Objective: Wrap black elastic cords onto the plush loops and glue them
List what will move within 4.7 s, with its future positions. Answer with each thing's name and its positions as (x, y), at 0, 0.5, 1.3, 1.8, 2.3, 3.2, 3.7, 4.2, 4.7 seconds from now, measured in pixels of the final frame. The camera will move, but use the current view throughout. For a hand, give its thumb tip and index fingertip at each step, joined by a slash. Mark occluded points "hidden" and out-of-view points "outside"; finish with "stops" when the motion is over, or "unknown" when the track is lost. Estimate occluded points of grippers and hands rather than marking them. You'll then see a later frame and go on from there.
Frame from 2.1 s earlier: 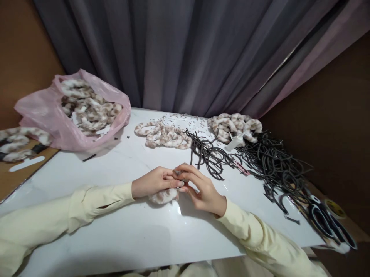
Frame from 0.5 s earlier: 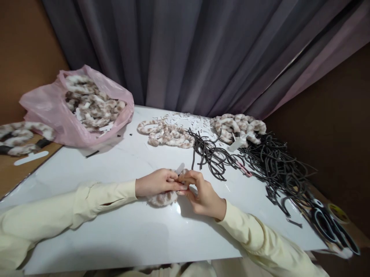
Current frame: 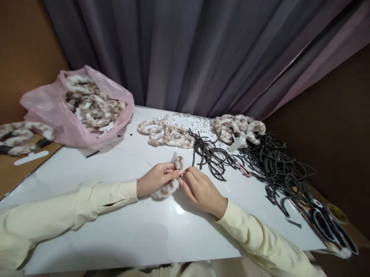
brown and white plush loop with black cord wrap: (170, 185) (169, 186) (168, 185) (167, 181) (166, 180) stops
translucent white glue bottle: (236, 145) (236, 145) (236, 145) (236, 145) (240, 140) (192, 193) (195, 193) stops
right hand: (182, 181)/(183, 184) (186, 180)/(186, 188) (180, 181)/(182, 185) (248, 144)/(247, 149) (230, 138)/(230, 144) (194, 194)/(194, 190) (194, 193)/(195, 190) stops

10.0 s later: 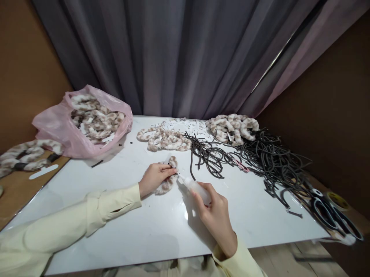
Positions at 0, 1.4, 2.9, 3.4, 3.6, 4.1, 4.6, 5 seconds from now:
brown and white plush loop with black cord wrap: (167, 181) (166, 181) (164, 176) stops
translucent white glue bottle: (197, 191) hidden (232, 144) stops
pink-handled thread snips: (241, 166) hidden (196, 154) (185, 169) stops
left hand: (180, 169)/(172, 178) (180, 170)/(175, 174) (177, 163)/(177, 167) (173, 159)/(173, 163) (174, 160)/(173, 164) (174, 160)/(173, 164) (175, 160)/(173, 165) (175, 160)/(170, 168)

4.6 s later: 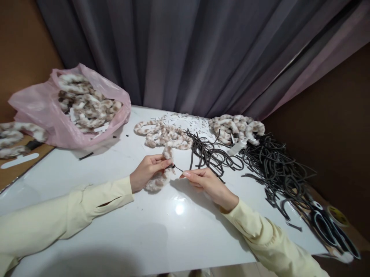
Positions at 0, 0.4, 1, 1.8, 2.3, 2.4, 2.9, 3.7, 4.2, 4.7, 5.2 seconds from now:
pink-handled thread snips: (183, 172) (182, 171) (183, 169) (182, 173) (180, 174) (180, 173) (179, 173) (175, 169) (176, 169) (174, 166) (179, 165)
left hand: (175, 161)/(172, 165) (175, 160)/(168, 169) (176, 161)/(176, 166) (177, 162)/(174, 165) (177, 162)/(173, 165) (176, 162)/(172, 165) (174, 161)/(172, 170) (172, 156)/(172, 161) (172, 156)/(172, 161) (170, 155)/(171, 159) (173, 156)/(173, 163)
right hand: (184, 173)/(179, 180) (186, 171)/(181, 180) (185, 171)/(181, 179) (186, 178)/(184, 177) (182, 177)/(187, 188) (182, 176)/(187, 188) (180, 177)/(184, 180) (175, 173)/(177, 168) (176, 173)/(179, 180) (175, 170)/(177, 172) (180, 172)/(183, 174)

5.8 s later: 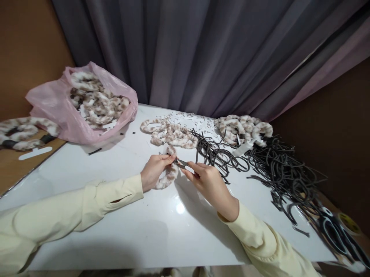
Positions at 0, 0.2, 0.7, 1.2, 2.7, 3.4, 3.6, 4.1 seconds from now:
pink-handled thread snips: (184, 164) (184, 164) (183, 164) (179, 163) (184, 164) (182, 164) (179, 163) (196, 163)
right hand: (185, 171)/(188, 174) (184, 170)/(188, 174) (184, 171)/(187, 171) (181, 169)/(183, 166) (186, 170)/(188, 170) (183, 170)/(184, 165) (180, 169)/(182, 164) (196, 168)/(195, 165)

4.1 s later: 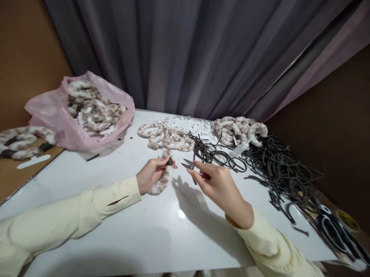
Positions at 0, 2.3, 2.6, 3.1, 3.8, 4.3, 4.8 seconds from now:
brown and white plush loop with black cord wrap: (161, 176) (18, 139) stops
pink-handled thread snips: (192, 165) (246, 193) (244, 192) (249, 194) (247, 195) (248, 197) (244, 196)
right hand: (192, 170)/(191, 168) (245, 193)/(243, 193) (244, 194)/(243, 193) (249, 196)/(247, 190) (246, 196)/(243, 190) (247, 197)/(242, 191) (243, 197)/(239, 190)

